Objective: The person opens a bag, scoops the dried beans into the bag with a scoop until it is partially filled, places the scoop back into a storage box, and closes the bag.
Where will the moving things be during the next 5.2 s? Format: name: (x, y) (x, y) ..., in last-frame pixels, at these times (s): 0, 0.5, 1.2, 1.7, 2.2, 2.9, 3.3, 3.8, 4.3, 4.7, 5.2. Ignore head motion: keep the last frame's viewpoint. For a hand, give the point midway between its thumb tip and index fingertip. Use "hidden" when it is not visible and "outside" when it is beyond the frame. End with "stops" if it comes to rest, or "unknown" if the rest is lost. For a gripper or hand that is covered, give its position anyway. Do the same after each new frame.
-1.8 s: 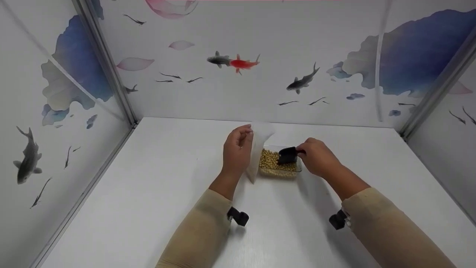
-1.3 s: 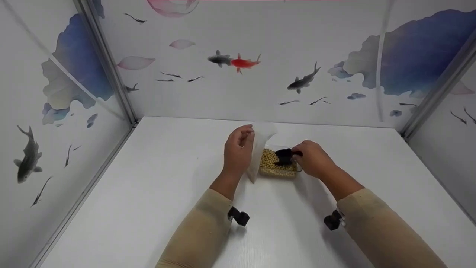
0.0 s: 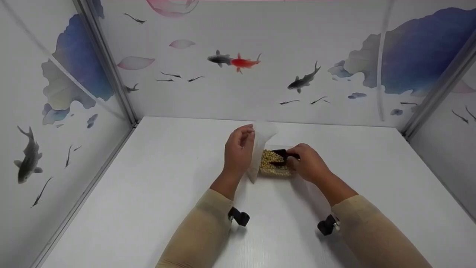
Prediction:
black plastic scoop: (282, 156) (293, 153) (304, 128) (286, 120) (287, 120) (301, 143) (296, 159) (290, 161) (283, 160) stops
right hand: (291, 156) (305, 154) (316, 132) (300, 122) (301, 123) (313, 145) (306, 158) (300, 162) (293, 160) (290, 162) (289, 161)

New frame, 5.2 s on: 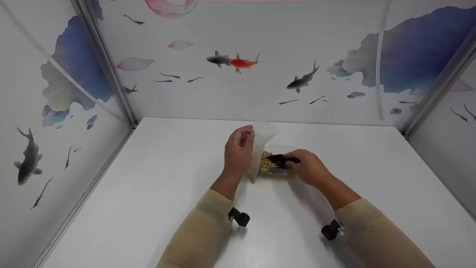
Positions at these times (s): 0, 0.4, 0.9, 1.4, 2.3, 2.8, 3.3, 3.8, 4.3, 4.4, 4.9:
black plastic scoop: (280, 160) (284, 157) (292, 152) (298, 133) (282, 121) (289, 122) (297, 142) (292, 153) (286, 157) (284, 157) (277, 159)
right hand: (288, 161) (295, 157) (303, 153) (310, 136) (295, 122) (303, 124) (309, 142) (303, 152) (296, 157) (293, 157) (286, 159)

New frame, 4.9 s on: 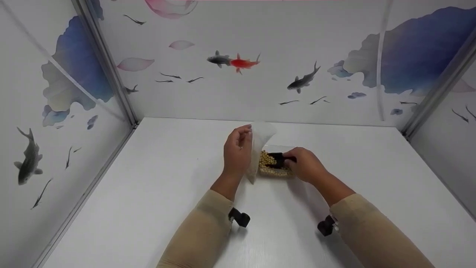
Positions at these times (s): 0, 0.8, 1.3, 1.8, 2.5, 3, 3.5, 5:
black plastic scoop: (277, 159) (280, 157) (287, 152) (294, 141) (285, 126) (284, 124) (287, 125) (291, 162)
right hand: (287, 160) (291, 156) (300, 153) (307, 143) (299, 126) (298, 126) (300, 126) (301, 161)

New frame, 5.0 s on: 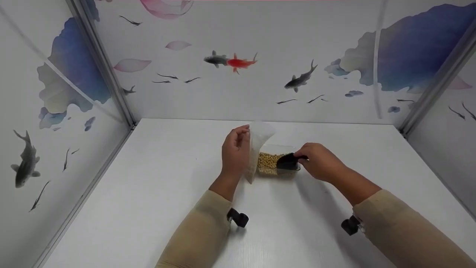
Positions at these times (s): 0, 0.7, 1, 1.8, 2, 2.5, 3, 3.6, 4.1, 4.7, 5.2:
black plastic scoop: (289, 161) (279, 161) (278, 161) (283, 155) (287, 151) (294, 138) (289, 123) (284, 120) (295, 124) (293, 147) (289, 153)
right hand: (299, 160) (287, 161) (286, 161) (294, 155) (299, 152) (307, 140) (302, 123) (297, 121) (308, 125) (304, 147) (298, 151)

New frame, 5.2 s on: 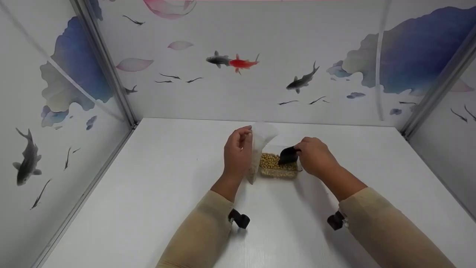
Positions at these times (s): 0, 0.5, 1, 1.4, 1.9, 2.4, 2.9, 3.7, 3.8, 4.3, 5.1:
black plastic scoop: (290, 154) (284, 156) (277, 158) (278, 157) (283, 153) (290, 146) (295, 125) (284, 125) (285, 126) (303, 132) (294, 162)
right hand: (299, 152) (292, 155) (287, 157) (288, 156) (295, 153) (302, 147) (308, 127) (298, 126) (299, 126) (315, 134) (304, 162)

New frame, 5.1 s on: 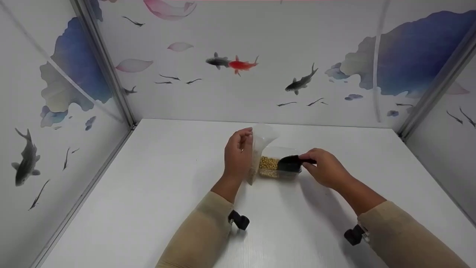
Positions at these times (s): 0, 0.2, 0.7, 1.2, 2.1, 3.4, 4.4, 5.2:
black plastic scoop: (293, 163) (292, 163) (282, 163) (278, 163) (285, 157) (288, 130) (296, 130) (293, 155)
right hand: (303, 162) (301, 163) (291, 163) (287, 163) (297, 158) (302, 130) (310, 130) (302, 152)

